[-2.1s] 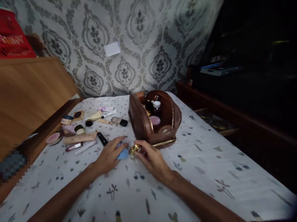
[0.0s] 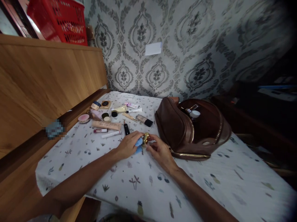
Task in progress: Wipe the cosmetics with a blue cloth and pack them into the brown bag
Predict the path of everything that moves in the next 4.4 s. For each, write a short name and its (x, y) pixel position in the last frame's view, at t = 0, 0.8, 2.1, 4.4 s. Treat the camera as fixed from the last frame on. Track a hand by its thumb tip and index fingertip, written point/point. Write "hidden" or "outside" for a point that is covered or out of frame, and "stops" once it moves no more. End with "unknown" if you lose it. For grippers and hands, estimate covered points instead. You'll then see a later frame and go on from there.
blue cloth: (139, 145) (136, 141) (137, 142) (100, 115)
left hand: (136, 143)/(145, 138) (131, 142)/(141, 129) (133, 142)/(141, 133) (103, 106)/(104, 102)
right hand: (146, 145)/(145, 137) (152, 134)/(148, 129) (146, 123)/(144, 120) (145, 129)/(145, 123)

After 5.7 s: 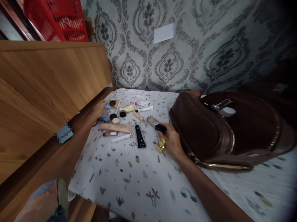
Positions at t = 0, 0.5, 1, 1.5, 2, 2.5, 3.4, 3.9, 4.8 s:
blue cloth: (105, 113) (113, 117) (120, 117) (128, 118) (143, 129) (140, 128) stops
round dark green jar: (113, 117) (119, 117) (125, 118) (133, 118) (146, 128) (146, 131) stops
left hand: (107, 109)/(110, 106) (112, 121)/(118, 117) unknown
right hand: (159, 132)/(158, 125) (160, 132)/(158, 125) (160, 132)/(157, 125) (160, 132)/(157, 125) (160, 133)/(157, 125) (162, 129)/(160, 123) (234, 173)/(226, 154) (226, 180)/(211, 161) (198, 168)/(197, 153)

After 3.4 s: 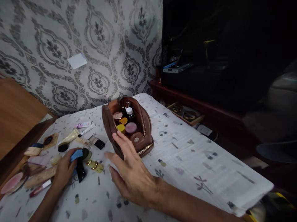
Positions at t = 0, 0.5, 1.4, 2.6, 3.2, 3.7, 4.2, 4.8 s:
blue cloth: (77, 155) (76, 156) (76, 157) (19, 175) (17, 185) (17, 191) (29, 183) (30, 182)
metallic rose-gold tube: (36, 168) (36, 168) (36, 168) (36, 168) (36, 168) (36, 168) (38, 165) (41, 160)
left hand: (76, 156)/(80, 150) (76, 157)/(80, 150) (77, 156)/(80, 151) (1, 167)/outside unknown
right hand: (113, 167)/(104, 156) (116, 175)/(105, 165) (110, 172)/(107, 159) (113, 175)/(106, 173) (90, 207)/(83, 210) (81, 207)/(69, 213) (82, 207)/(72, 214) (83, 206)/(73, 215)

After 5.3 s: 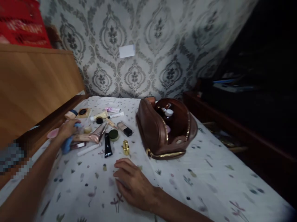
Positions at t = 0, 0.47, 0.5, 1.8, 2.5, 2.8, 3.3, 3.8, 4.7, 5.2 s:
blue cloth: (69, 142) hidden hidden (92, 181) (84, 163) (108, 171) (107, 158) (92, 163) (91, 163) (92, 166)
small gold bottle: (126, 147) (126, 147) (126, 147) (125, 146) (122, 140) stops
pale pink tube with silver cap: hidden hidden hidden (110, 167) (118, 174) (121, 173) (119, 169) (122, 162) (119, 162) (119, 162)
right hand: (118, 181)/(113, 181) (117, 180)/(116, 182) (117, 180)/(116, 181) (124, 150)/(124, 149) (120, 155)/(124, 151) (116, 175)/(117, 170) (117, 173)/(119, 170) (118, 166)/(120, 162) (117, 166)/(119, 163) (116, 165)/(118, 165)

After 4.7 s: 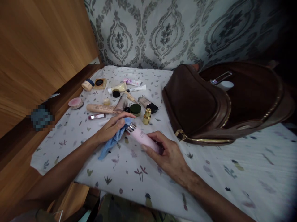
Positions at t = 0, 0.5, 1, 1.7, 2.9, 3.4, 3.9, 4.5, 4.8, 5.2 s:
blue cloth: (115, 137) (116, 140) (116, 140) (135, 127) (121, 130) (146, 149) (123, 128) (144, 141) (124, 128) (141, 133)
pale pink tube with silver cap: (144, 139) (145, 140) (152, 153) (150, 154) (143, 130) (133, 129) (140, 131) (139, 130) (140, 132) (149, 134)
left hand: (127, 119)/(136, 120) (133, 126)/(138, 126) (131, 126)/(138, 125) (140, 134)/(138, 111) (120, 127)/(132, 123) (147, 146)/(163, 138) (120, 120)/(126, 113) (135, 136)/(146, 130) (121, 120)/(129, 114) (133, 132)/(143, 122)
right hand: (143, 144)/(145, 141) (143, 143)/(144, 142) (147, 139)/(142, 147) (145, 142)/(137, 140) (157, 131)/(154, 126) (149, 140)/(148, 129) (151, 135)/(150, 128) (150, 140)/(149, 132) (150, 137)/(151, 135) (156, 131)/(159, 141)

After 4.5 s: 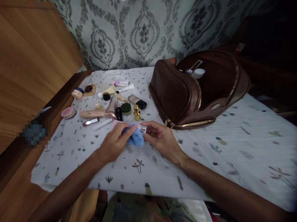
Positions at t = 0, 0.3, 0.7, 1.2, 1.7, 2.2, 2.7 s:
blue cloth: (135, 136) (115, 127) (131, 129) (105, 116) (127, 131) (130, 140) (125, 129)
pale pink tube with silver cap: (130, 126) (131, 128) (138, 129) (125, 118) (126, 113) (146, 117) (165, 121)
left hand: (127, 132)/(136, 125) (112, 121)/(118, 113) (125, 129)/(131, 119) (102, 109)/(103, 108) (129, 127)/(131, 127) (134, 139)/(136, 125) (130, 131)/(127, 119)
right hand: (140, 133)/(139, 127) (139, 130)/(141, 129) (143, 124)/(148, 133) (142, 126)/(140, 132) (142, 126)/(138, 136) (137, 137)/(144, 135) (175, 117)/(158, 127)

